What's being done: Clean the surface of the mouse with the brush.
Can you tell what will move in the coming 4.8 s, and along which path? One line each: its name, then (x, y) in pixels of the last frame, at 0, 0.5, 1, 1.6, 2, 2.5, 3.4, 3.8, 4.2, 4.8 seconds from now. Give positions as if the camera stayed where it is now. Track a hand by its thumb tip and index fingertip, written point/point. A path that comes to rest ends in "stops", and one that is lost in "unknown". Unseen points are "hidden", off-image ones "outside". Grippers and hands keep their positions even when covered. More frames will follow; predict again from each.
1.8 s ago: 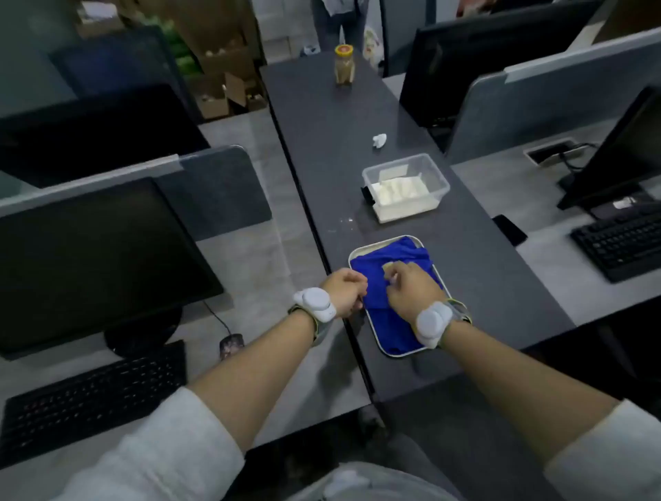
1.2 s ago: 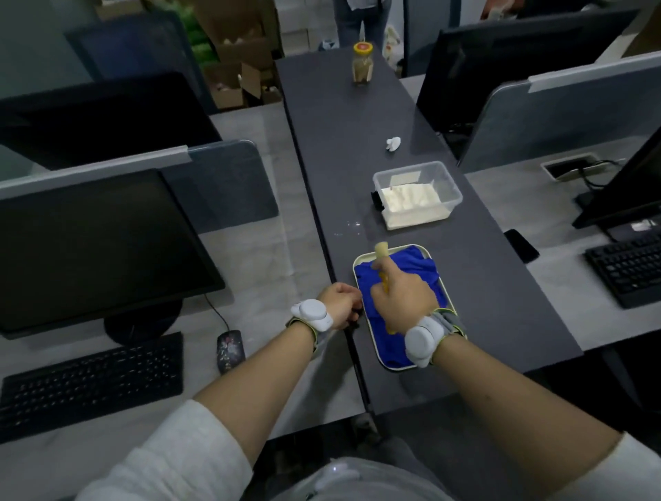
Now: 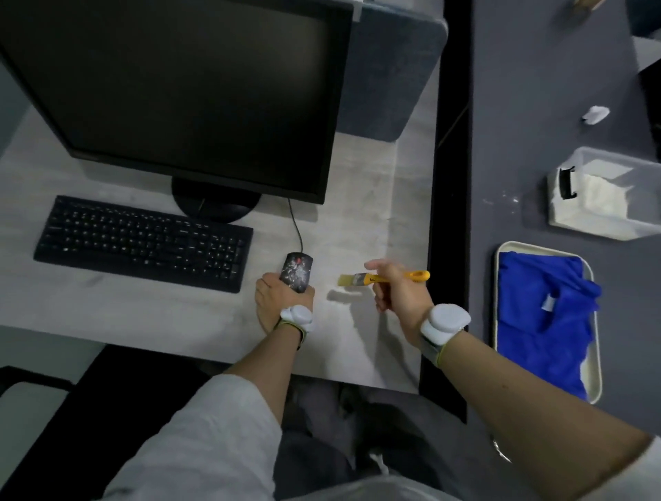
yellow-handled paintbrush: (382, 278) (301, 283) (301, 287) (288, 280) (289, 271) (293, 269) (301, 268) (303, 282) (340, 265) (328, 276)
black wired computer mouse: (296, 272) (264, 294) (264, 305) stops
left hand: (307, 290)/(280, 283) (281, 311)/(249, 292) (278, 323)/(250, 303) (271, 320)/(243, 296) (270, 317)/(244, 290) (272, 315)/(247, 291) (276, 319)/(247, 298) (271, 306)/(255, 301) (266, 305)/(257, 305) (264, 304)/(252, 302)
right hand: (382, 270)/(368, 272) (300, 268)/(295, 281) (305, 270)/(301, 288) (293, 263)/(298, 272) (295, 256)/(294, 267) (303, 253)/(299, 263) (313, 255)/(307, 265) (316, 268)/(310, 279) (348, 255)/(343, 263) (338, 263)/(332, 274)

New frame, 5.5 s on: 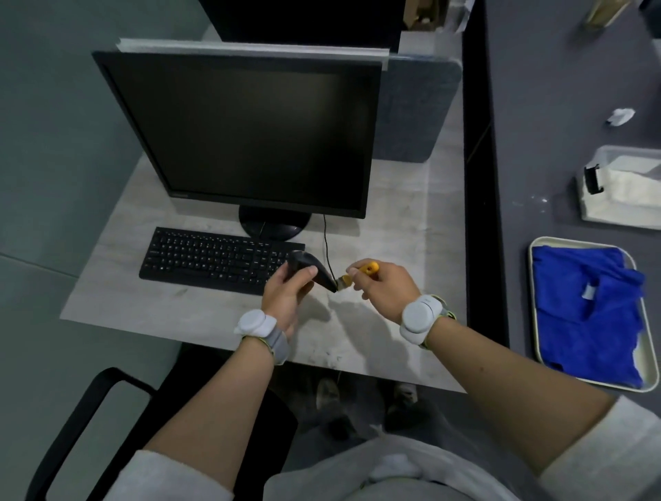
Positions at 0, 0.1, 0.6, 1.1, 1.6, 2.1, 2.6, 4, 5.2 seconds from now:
yellow-handled paintbrush: (356, 276) (356, 277) (350, 274) (374, 269) (379, 263) (360, 272) (370, 261) (362, 266) (354, 262)
black wired computer mouse: (312, 270) (310, 268) (314, 276) (312, 280) (312, 282) (312, 288) (312, 290) (310, 301) (312, 296)
left hand: (316, 271)/(312, 263) (313, 267)/(311, 262) (296, 262)/(321, 264) (298, 268)/(321, 268) (296, 270)/(320, 272) (297, 273)/(320, 277) (301, 274)/(326, 281) (304, 283)/(319, 292) (312, 276)/(330, 285)
right hand: (352, 269)/(347, 274) (352, 269)/(349, 275) (364, 266)/(360, 269) (375, 260)/(372, 267) (378, 259)/(375, 265) (364, 266)/(360, 271) (373, 257)/(369, 261) (372, 252)/(369, 256) (361, 248)/(360, 254)

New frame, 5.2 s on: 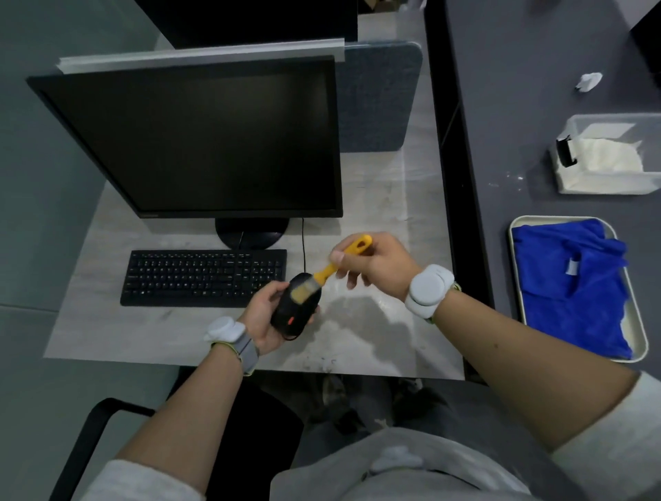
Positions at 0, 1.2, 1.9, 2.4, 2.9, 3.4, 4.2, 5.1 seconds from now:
yellow-handled paintbrush: (330, 269) (317, 290) (329, 281) (330, 285) (357, 259) (351, 281) (376, 245) (367, 278)
black wired computer mouse: (295, 306) (297, 300) (303, 294) (300, 293) (294, 292) (294, 293) (297, 287) (328, 294)
left hand: (293, 286)/(313, 291) (288, 286)/(311, 291) (294, 282)/(320, 285) (292, 282)/(317, 284) (294, 288)/(317, 283) (291, 269)/(307, 282) (294, 269)/(305, 272) (302, 279)/(335, 270)
right hand: (336, 254)/(335, 259) (322, 274)/(322, 279) (335, 262)/(334, 269) (338, 263)/(338, 269) (361, 252)/(359, 260) (356, 269)/(355, 274) (376, 236)/(368, 245) (337, 290)/(364, 279)

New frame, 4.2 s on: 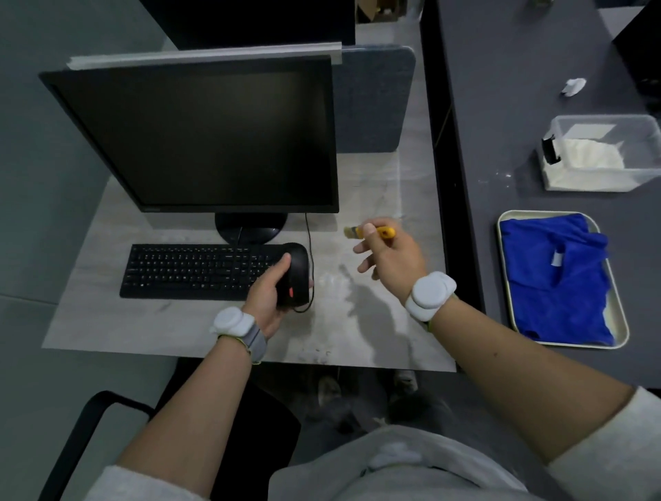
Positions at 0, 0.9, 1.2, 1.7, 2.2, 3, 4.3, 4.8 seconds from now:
yellow-handled paintbrush: (369, 232) (361, 265) (363, 264) (341, 268) (358, 253) (341, 285) (348, 275) (372, 248)
black wired computer mouse: (293, 275) (323, 281) (325, 296) (309, 300) (311, 303) (310, 297) stops
left hand: (290, 257)/(301, 261) (298, 266)/(330, 259) (297, 271)/(333, 267) (293, 273)/(328, 282) (299, 276)/(334, 288) (297, 272)/(327, 280) stops
right hand: (369, 224)/(361, 232) (332, 277)/(357, 266) (330, 283)/(353, 277) (348, 239)/(335, 261) (359, 235)/(348, 256) (348, 256)/(338, 281) (350, 245)/(343, 271) (376, 224)/(363, 247)

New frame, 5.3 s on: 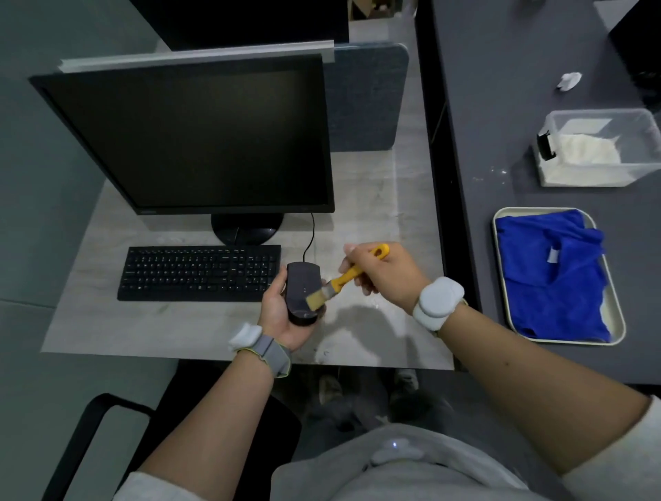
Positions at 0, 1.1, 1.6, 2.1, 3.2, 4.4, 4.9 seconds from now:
yellow-handled paintbrush: (348, 276) (360, 281) (365, 250) (363, 258) (368, 253) (351, 264) (354, 282)
black wired computer mouse: (304, 292) (301, 290) (307, 297) (305, 301) (307, 303) (305, 309) (314, 302)
left hand: (293, 266)/(320, 274) (281, 267)/(314, 270) (294, 271)/(327, 279) (295, 276)/(327, 284) (296, 280)/(329, 286) (303, 285)/(325, 292) (303, 284)/(326, 277)
right hand: (350, 242)/(344, 271) (361, 250)/(354, 281) (373, 223)/(358, 251) (369, 226)/(356, 258) (371, 222)/(359, 254) (356, 223)/(351, 258) (357, 241)/(351, 275)

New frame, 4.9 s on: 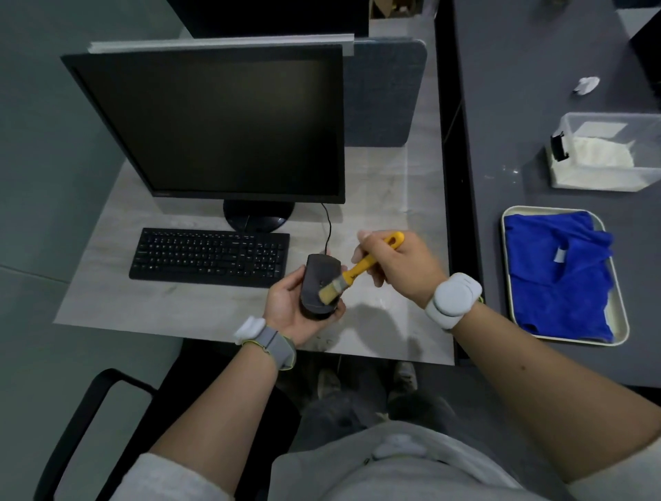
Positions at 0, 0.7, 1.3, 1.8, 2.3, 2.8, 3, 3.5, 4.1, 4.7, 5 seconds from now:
yellow-handled paintbrush: (362, 267) (354, 244) (349, 244) (373, 293) (364, 301) (350, 234) (335, 243) (348, 241) (381, 295) (390, 291) (384, 238)
black wired computer mouse: (320, 286) (313, 291) (319, 287) (314, 273) (312, 279) (308, 281) (307, 280) (314, 279) (321, 265) (324, 272) (330, 273)
left hand: (311, 268)/(333, 263) (328, 293)/(333, 270) (330, 303)/(328, 263) (318, 292)/(315, 236) (314, 296)/(308, 244) (316, 290)/(304, 273) (316, 290)/(305, 272) (320, 288)/(308, 273) (319, 276)/(314, 253) (314, 254)/(338, 260) (321, 260)/(341, 265)
right hand: (367, 226)/(359, 260) (360, 210)/(348, 240) (357, 210)/(348, 238) (329, 247)/(328, 260) (314, 265)/(322, 265) (354, 186)/(333, 223) (344, 188)/(329, 237) (347, 205)/(344, 241) (338, 231)/(339, 267) (342, 258)/(348, 268) (392, 188)/(366, 224)

